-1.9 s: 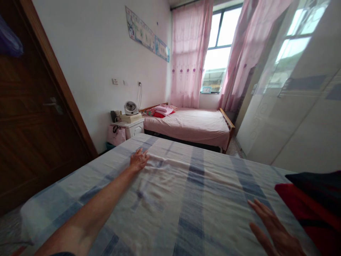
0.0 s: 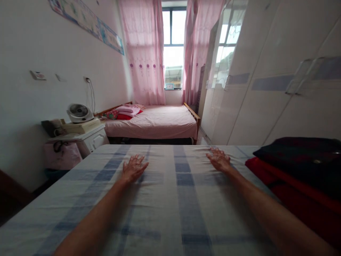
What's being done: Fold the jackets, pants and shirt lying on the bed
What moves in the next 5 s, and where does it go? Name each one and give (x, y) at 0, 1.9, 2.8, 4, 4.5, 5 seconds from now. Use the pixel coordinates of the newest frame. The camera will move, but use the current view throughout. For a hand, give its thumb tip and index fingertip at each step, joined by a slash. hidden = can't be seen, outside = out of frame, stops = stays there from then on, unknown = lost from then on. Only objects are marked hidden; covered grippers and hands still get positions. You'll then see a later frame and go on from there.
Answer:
dark plaid shirt: (304, 160) (304, 160) outside (151, 241) (153, 244) (53, 143)
left hand: (147, 164)/(144, 157) (119, 231)/(130, 204) (131, 210)/(131, 195) unknown
right hand: (208, 154)/(212, 149) outside outside (233, 195)/(226, 192) stops

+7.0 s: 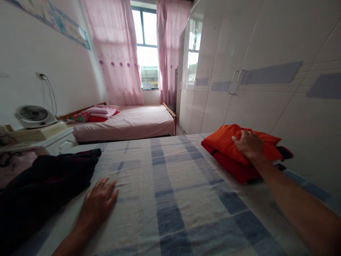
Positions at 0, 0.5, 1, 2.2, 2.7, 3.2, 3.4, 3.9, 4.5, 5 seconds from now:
orange garment: (240, 144) (227, 145) (114, 195) (135, 169) (101, 168) (35, 192) (35, 198) (28, 197) stops
red, white and black jacket: (240, 169) (240, 169) (240, 169) (240, 169) (240, 169) (240, 169) (240, 169) (240, 169) (244, 155) (239, 155)
left hand: (117, 190)/(117, 183) (116, 190)/(115, 182) (107, 195)/(110, 188) (107, 131)/(107, 131) (66, 116)/(65, 119) (46, 174)/(48, 171) (51, 186)/(53, 184) (127, 188)/(129, 179) stops
right hand: (232, 135)/(236, 133) (201, 146)/(204, 146) (159, 149)/(164, 146) (186, 167)/(184, 166) (186, 166)/(184, 166) (186, 167)/(183, 166) (186, 166)/(183, 166) (214, 145)/(211, 140) (233, 143)/(241, 146) (231, 146)/(236, 142)

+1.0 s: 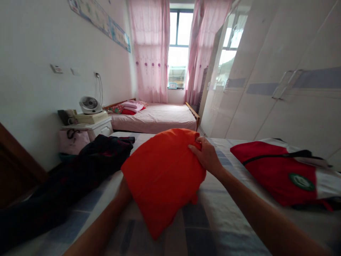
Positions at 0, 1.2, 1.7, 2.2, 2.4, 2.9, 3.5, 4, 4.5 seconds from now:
orange garment: (165, 174) (185, 157) (147, 152) (103, 159) (101, 164) (98, 162) stops
red, white and black jacket: (282, 173) (282, 173) (282, 173) (282, 173) (282, 173) (282, 173) (287, 173) (279, 172) (254, 156)
left hand: (140, 176)/(142, 172) (156, 122)/(155, 123) (126, 106)/(123, 109) (105, 148)/(106, 147) (107, 158)/(106, 157) (156, 175)/(157, 168) stops
right hand: (191, 146)/(195, 144) (211, 170)/(208, 168) (211, 169)/(208, 168) (211, 170)/(208, 168) (211, 169)/(208, 168) (248, 154)/(245, 148) (274, 157)/(284, 162) (270, 159)/(277, 156) (216, 125)/(217, 126)

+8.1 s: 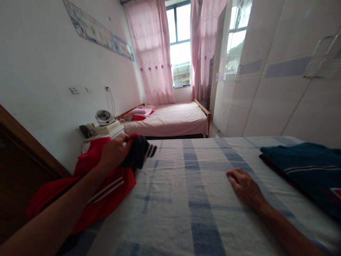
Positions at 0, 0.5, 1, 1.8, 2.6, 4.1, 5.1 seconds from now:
teal varsity jacket with letter A: (309, 171) (309, 171) (309, 171) outside outside (209, 189) (214, 183)
right hand: (230, 176)/(226, 175) (229, 175)/(226, 175) (243, 172)/(237, 169) (325, 165)/outside (329, 167)/outside (227, 152)/(230, 158) (252, 164)/(244, 166)

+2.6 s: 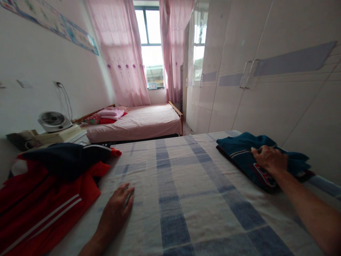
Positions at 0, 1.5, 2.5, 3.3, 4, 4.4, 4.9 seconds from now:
teal varsity jacket with letter A: (261, 158) (168, 182) (179, 175) (155, 214) (57, 116) (21, 172) (17, 174)
left hand: (132, 196)/(135, 188) (123, 193)/(127, 183) (175, 187)/(171, 178) (147, 176)/(150, 179) outside (25, 188)/(25, 176) (23, 190)/(8, 180)
right hand: (252, 148)/(259, 151) (186, 145)/(190, 151) (208, 153)/(204, 156) (214, 159)/(211, 162) (211, 160)/(210, 162) stops

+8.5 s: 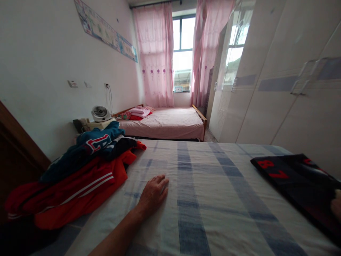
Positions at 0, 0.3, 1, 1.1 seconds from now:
dark jacket with red 87: (304, 186) (266, 190) (212, 195) (212, 197)

